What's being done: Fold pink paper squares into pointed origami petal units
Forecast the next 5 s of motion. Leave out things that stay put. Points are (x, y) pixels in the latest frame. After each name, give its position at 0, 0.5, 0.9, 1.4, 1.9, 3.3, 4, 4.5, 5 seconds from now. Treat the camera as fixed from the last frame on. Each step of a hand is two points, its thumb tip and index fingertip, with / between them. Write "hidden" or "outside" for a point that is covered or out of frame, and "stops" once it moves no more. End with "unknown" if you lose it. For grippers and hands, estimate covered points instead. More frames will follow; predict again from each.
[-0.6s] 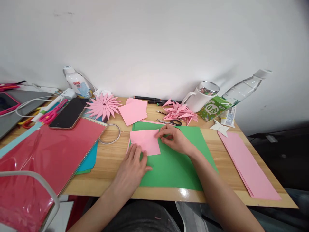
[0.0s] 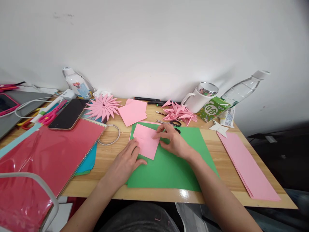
left hand: (147, 160)/(143, 152) (142, 154)/(142, 151) (144, 156)/(145, 151) (141, 156)/(145, 152) (143, 153)/(145, 153) (146, 157)/(147, 151) (143, 153)/(147, 154) (145, 154)/(148, 151) (145, 150)/(149, 149)
right hand: (161, 140)/(153, 140) (156, 151)/(152, 150) (151, 149)/(152, 150) (151, 146)/(150, 144) stops

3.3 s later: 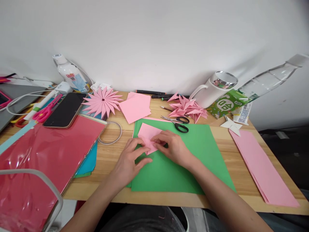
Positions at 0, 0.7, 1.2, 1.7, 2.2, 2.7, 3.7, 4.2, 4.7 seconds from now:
left hand: (151, 159)/(151, 152) (148, 154)/(152, 154) (150, 155)/(152, 151) (149, 150)/(153, 149) (148, 153)/(152, 152) (148, 155)/(152, 153) (148, 156)/(152, 151) (151, 161)/(151, 152) (156, 165)/(156, 150)
right hand: (155, 144)/(152, 143) (157, 144)/(154, 142) (156, 144)/(154, 145) (156, 144)/(154, 145) (156, 144)/(155, 145) (155, 144)/(157, 146) (155, 144)/(157, 145) (161, 145)/(162, 145) (163, 144)/(164, 145)

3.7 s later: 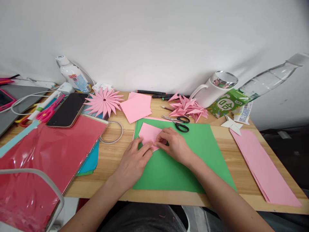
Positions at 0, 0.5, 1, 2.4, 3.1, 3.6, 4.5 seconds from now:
pink origami paper square: (150, 137) (151, 137) (152, 137) (151, 140) (153, 141) (154, 144) (152, 144)
left hand: (149, 155)/(153, 150) (152, 160)/(151, 151) (156, 164)/(156, 149) (143, 166)/(146, 158) (144, 152)/(143, 150) (149, 157)/(150, 156) (152, 158)/(152, 158)
right hand: (156, 143)/(158, 144) (161, 145)/(163, 144) (164, 144)/(165, 144) (155, 150)/(148, 149) (165, 144)/(157, 147) (161, 158)/(160, 157) (155, 148)/(157, 149)

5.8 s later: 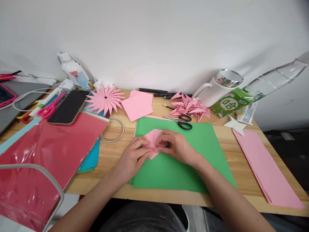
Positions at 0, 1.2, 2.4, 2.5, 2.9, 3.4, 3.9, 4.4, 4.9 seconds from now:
left hand: (152, 155)/(156, 152) (154, 156)/(156, 154) (159, 151)/(154, 155) (158, 152)/(154, 155) (157, 161)/(154, 156) (142, 145)/(150, 146) (147, 145)/(151, 141) (149, 148)/(152, 148) (150, 149)/(151, 146)
right hand: (156, 149)/(158, 148) (159, 144)/(159, 145) (166, 144)/(166, 145) (166, 144)/(167, 145) (167, 143)/(166, 143) (173, 135)/(162, 137) (161, 150)/(160, 151) (158, 142)/(161, 147) (158, 142)/(160, 145)

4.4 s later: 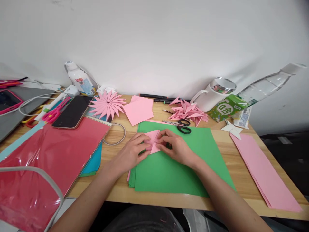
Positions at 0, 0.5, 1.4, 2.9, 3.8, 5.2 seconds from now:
left hand: (150, 151)/(153, 151) (152, 152)/(153, 150) (151, 151)/(155, 147) (155, 152)/(157, 151) (155, 154)/(156, 155) (158, 133)/(152, 137)
right hand: (159, 146)/(161, 150) (159, 145)/(161, 148) (159, 143)/(160, 147) (157, 149)/(157, 150) (166, 146)/(169, 148) (163, 139)/(164, 137)

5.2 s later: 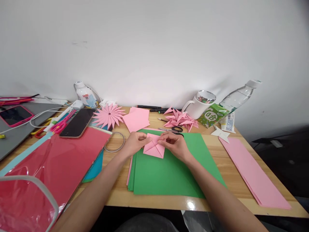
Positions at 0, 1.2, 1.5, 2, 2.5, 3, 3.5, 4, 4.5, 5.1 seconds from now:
left hand: (154, 139)/(149, 143) (146, 142)/(146, 137) (148, 150)/(155, 149) (147, 152)/(151, 150) (145, 156)/(151, 153) (150, 170)/(153, 158) (150, 172)/(154, 160) (151, 167)/(154, 156) (150, 169)/(154, 159) (146, 158)/(151, 143)
right hand: (158, 143)/(159, 142) (157, 152)/(155, 154) (156, 156)/(157, 157) (156, 149)/(153, 150) (154, 149)/(151, 148) (154, 149)/(151, 148) (154, 148)/(153, 151) (155, 161)/(156, 160) (156, 161)/(155, 162) (157, 152)/(158, 155)

